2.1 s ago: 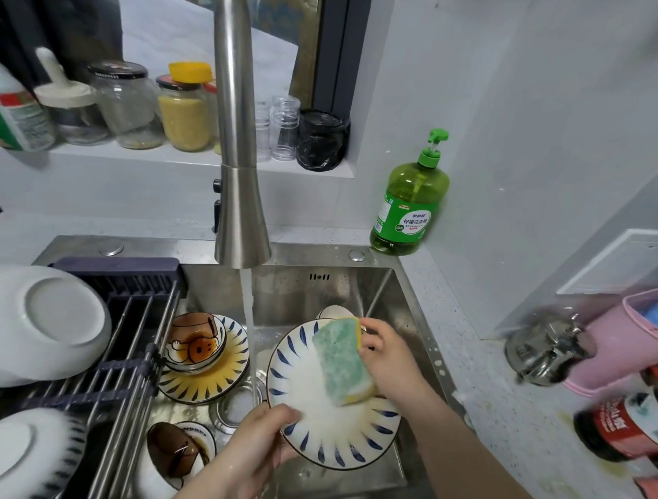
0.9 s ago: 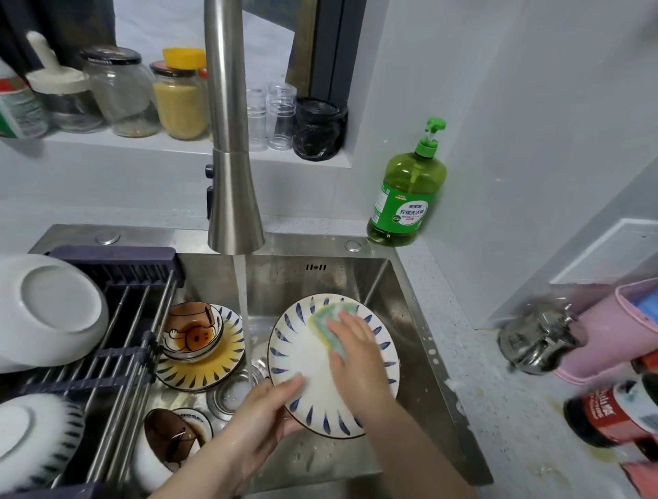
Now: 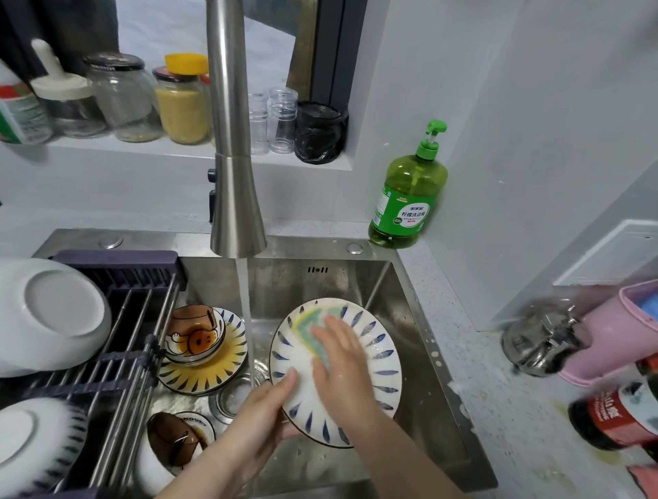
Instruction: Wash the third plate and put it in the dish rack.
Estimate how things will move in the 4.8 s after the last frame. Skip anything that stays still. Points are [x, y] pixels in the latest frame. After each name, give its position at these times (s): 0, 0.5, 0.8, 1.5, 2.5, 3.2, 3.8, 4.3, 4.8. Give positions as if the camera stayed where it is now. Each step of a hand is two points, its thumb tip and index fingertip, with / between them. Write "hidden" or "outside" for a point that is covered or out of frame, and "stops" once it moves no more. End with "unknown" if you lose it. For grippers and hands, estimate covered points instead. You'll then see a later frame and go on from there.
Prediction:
white plate with blue petal rim: [335, 371] [330, 366] [330, 353] [344, 365] [329, 388] [320, 358] [335, 340] [344, 364] [363, 377]
green and yellow sponge: [316, 331] [290, 354] [348, 353] hidden [366, 314] [354, 329] [359, 379] [390, 377] [366, 360]
left hand: [301, 372]/[325, 377] [296, 369]/[318, 371] [300, 385]/[309, 337] [274, 380]/[297, 384] [328, 418]/[329, 386] [314, 363]/[315, 348] [315, 347]/[326, 344] [339, 415]/[337, 404] [310, 362]/[304, 351]
right hand: [316, 351]/[307, 318] [309, 385]/[288, 357] [355, 317]/[352, 318] [374, 345]/[366, 329] [369, 312]/[368, 292] [353, 343]/[343, 323] [350, 403]/[339, 373] [384, 303]/[383, 317] [414, 378]/[403, 340]

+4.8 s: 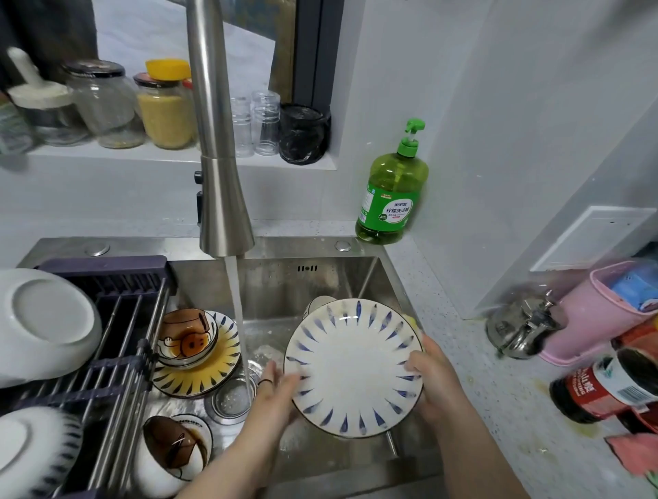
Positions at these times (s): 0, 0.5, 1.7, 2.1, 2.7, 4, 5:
white plate with blue petal rim: [354, 367] [349, 374] [314, 369] [305, 372] [256, 324] [254, 332] [258, 331]
green and yellow sponge: [355, 349] [331, 333] [442, 328] [455, 340] stops
left hand: [302, 355]/[296, 346] [295, 349]/[319, 352] [259, 344]/[278, 351] [248, 353]/[272, 363] [249, 355]/[260, 358] [221, 364]/[227, 348] [237, 374]/[239, 359]
right hand: [402, 365]/[392, 330] [335, 352]/[329, 323] [454, 337]/[447, 311] [361, 340]/[363, 333] [280, 370]/[265, 370] [291, 351]/[282, 349] [306, 345]/[301, 336]

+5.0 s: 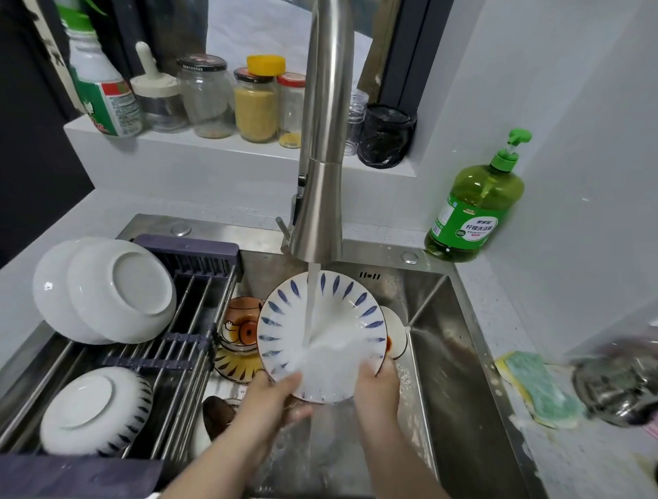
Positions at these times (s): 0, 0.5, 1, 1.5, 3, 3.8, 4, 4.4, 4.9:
white plate with blue petal rim: [322, 336] [314, 343] [310, 351] [329, 381] [314, 349] [317, 354] [314, 346] [304, 345] [306, 316]
left hand: [298, 377]/[302, 362] [289, 394]/[298, 371] [281, 392]/[290, 368] [283, 392]/[294, 389] [281, 357]/[292, 368] [304, 355]/[305, 338] [299, 349]/[301, 336] [270, 349]/[286, 330] [273, 314]/[281, 305]
right hand: [368, 360]/[362, 348] [351, 369]/[343, 356] [356, 374]/[348, 364] [292, 379]/[289, 337] [315, 401]/[326, 416] [316, 295]/[317, 295] [258, 301]/[256, 304] [315, 273]/[306, 284] [361, 317]/[365, 304]

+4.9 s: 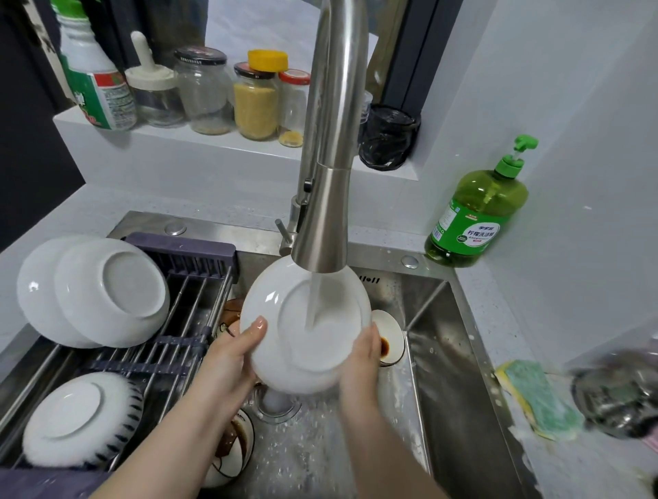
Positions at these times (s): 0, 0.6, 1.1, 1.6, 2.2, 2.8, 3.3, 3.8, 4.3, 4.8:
white plate with blue petal rim: [305, 324] [304, 370] [315, 372] [334, 344] [325, 365] [318, 349] [333, 342] [337, 342] [306, 362] [307, 353]
left hand: [274, 325]/[280, 312] [270, 377]/[286, 350] [350, 294]/[340, 278] [293, 329]/[261, 303] [331, 346]/[308, 307] [360, 387]/[336, 321] [341, 374]/[301, 333] [294, 340]/[311, 373] [272, 380]/[279, 364] [265, 359]/[272, 347]
right hand: [362, 325]/[366, 311] [317, 286]/[314, 303] [342, 293]/[349, 334] [394, 290]/[386, 327] [372, 302]/[359, 337] [378, 306]/[365, 338] [393, 297]/[379, 332] [391, 304]/[391, 347] [332, 370]/[346, 364] [344, 368]/[336, 351]

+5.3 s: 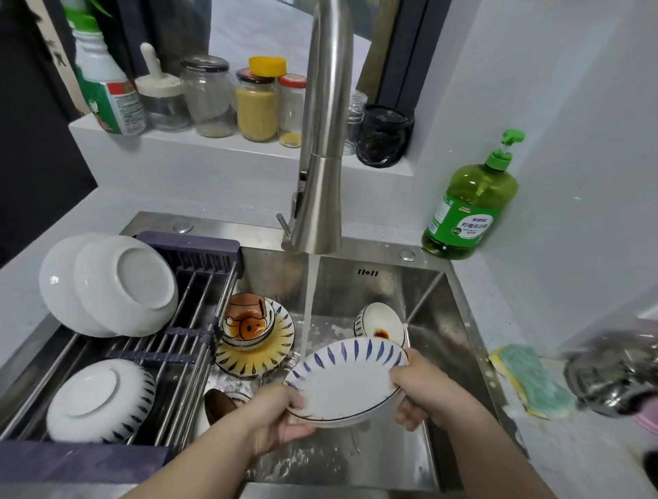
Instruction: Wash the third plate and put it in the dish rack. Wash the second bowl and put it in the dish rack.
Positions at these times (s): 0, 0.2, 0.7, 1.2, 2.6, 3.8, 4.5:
white plate with blue petal rim: [345, 382] [331, 398] [239, 365] [222, 301] [180, 279] [131, 284] [134, 284]
white bowl with brown cartoon interior: [218, 408] [218, 408] [218, 408] [218, 408] [218, 408] [218, 408] [215, 430]
large plain white bowl: [125, 286] [125, 286] [125, 286] [125, 286] [117, 281] [84, 277] [92, 286]
large plain white bowl: [65, 282] [65, 282] [65, 282] [65, 282] [54, 256] [45, 257] [57, 283]
left hand: [299, 410]/[311, 400] [272, 414]/[287, 418] [193, 382]/[193, 349] [140, 305]/[145, 292] [86, 266]/[82, 246] [88, 275]/[55, 244] [205, 366]/[198, 331]
right hand: [394, 377]/[376, 365] [387, 420]/[383, 425] [278, 399]/[269, 388] [240, 325]/[231, 312] [161, 253]/[182, 241] [142, 275]/[145, 256] [212, 447]/[225, 429]

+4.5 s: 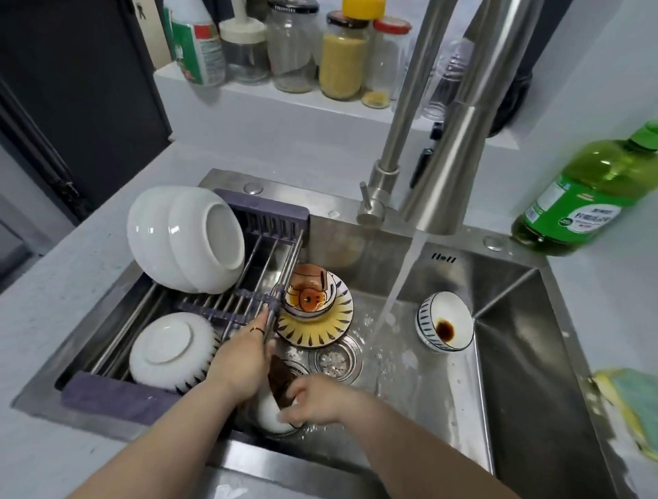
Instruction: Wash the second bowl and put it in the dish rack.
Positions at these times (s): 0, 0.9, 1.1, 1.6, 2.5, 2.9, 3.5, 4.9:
green and yellow sponge: [632, 406] [632, 406] [632, 406] [632, 406] [427, 352] [399, 356] [419, 393] [398, 333]
white bowl with brown cartoon interior: [276, 396] [392, 417] [408, 377] [457, 377] [428, 397] [416, 374] [433, 380] [415, 353]
left hand: [273, 334]/[266, 298] [279, 328]/[262, 304] [325, 350]/[326, 340] [455, 398]/[458, 406] [449, 392]/[444, 383] [408, 376]/[421, 387] [430, 373]/[437, 383] [429, 370]/[423, 366]
right hand: [276, 416]/[286, 398] [386, 400]/[381, 404] [409, 410]/[412, 407] [476, 442]/[473, 437] [477, 400]/[457, 374] [430, 375]/[416, 352] [435, 401]/[441, 400] [419, 356]/[428, 360]

